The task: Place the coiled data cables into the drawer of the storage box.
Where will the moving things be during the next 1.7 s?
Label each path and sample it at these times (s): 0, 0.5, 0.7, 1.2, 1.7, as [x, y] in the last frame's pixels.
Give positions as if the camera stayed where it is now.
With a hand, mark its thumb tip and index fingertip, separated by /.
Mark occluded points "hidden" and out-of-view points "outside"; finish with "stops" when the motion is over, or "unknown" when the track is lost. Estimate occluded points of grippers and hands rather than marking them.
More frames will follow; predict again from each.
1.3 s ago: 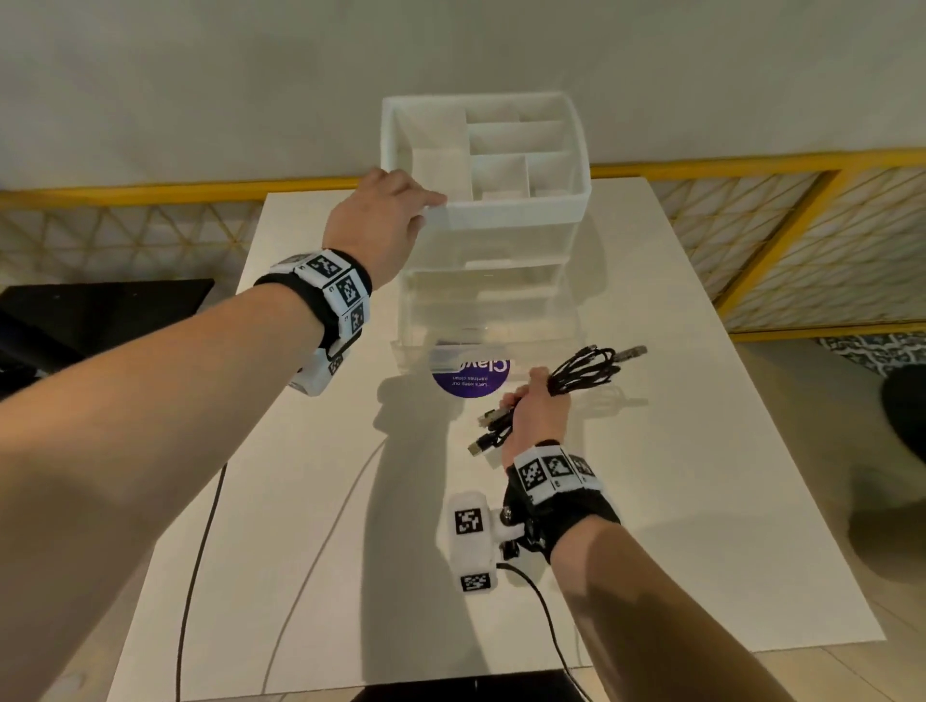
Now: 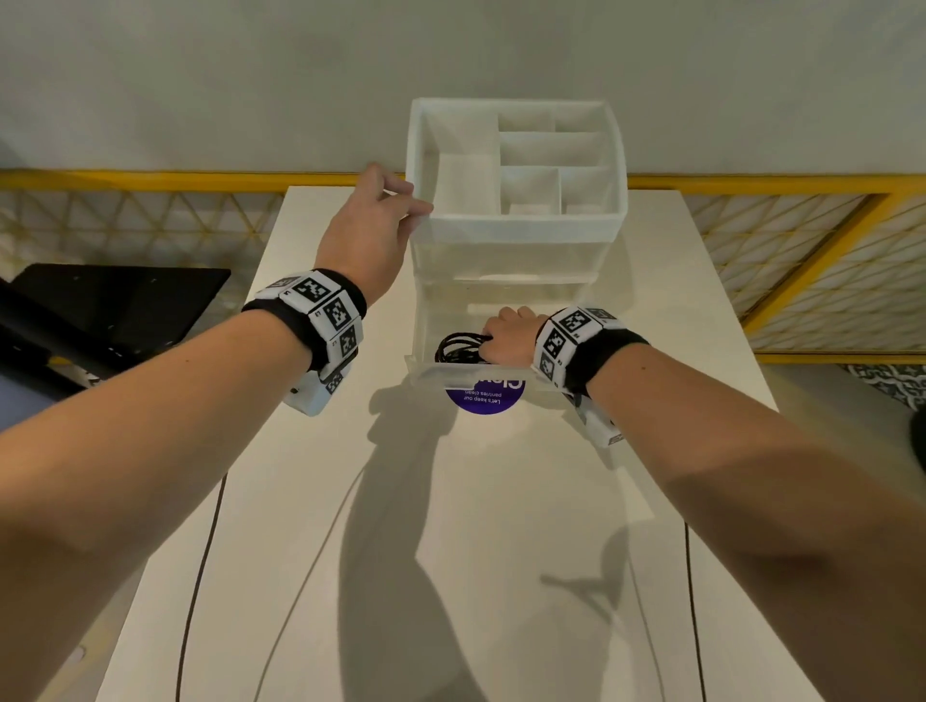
coiled black data cables: [475, 347] [485, 349] [488, 346] [501, 298] [501, 298]
clear plastic drawer: [499, 344] [499, 344] [505, 340] [503, 310] [502, 298]
left hand: [415, 214]/[422, 209] [413, 213]/[422, 207] [413, 217]/[420, 205] [435, 239]/[398, 185] [451, 311]/[413, 259]
right hand: [488, 352]/[493, 338] [478, 373]/[490, 338] [491, 364]/[482, 336] [514, 333]/[524, 300] [555, 311]/[602, 265]

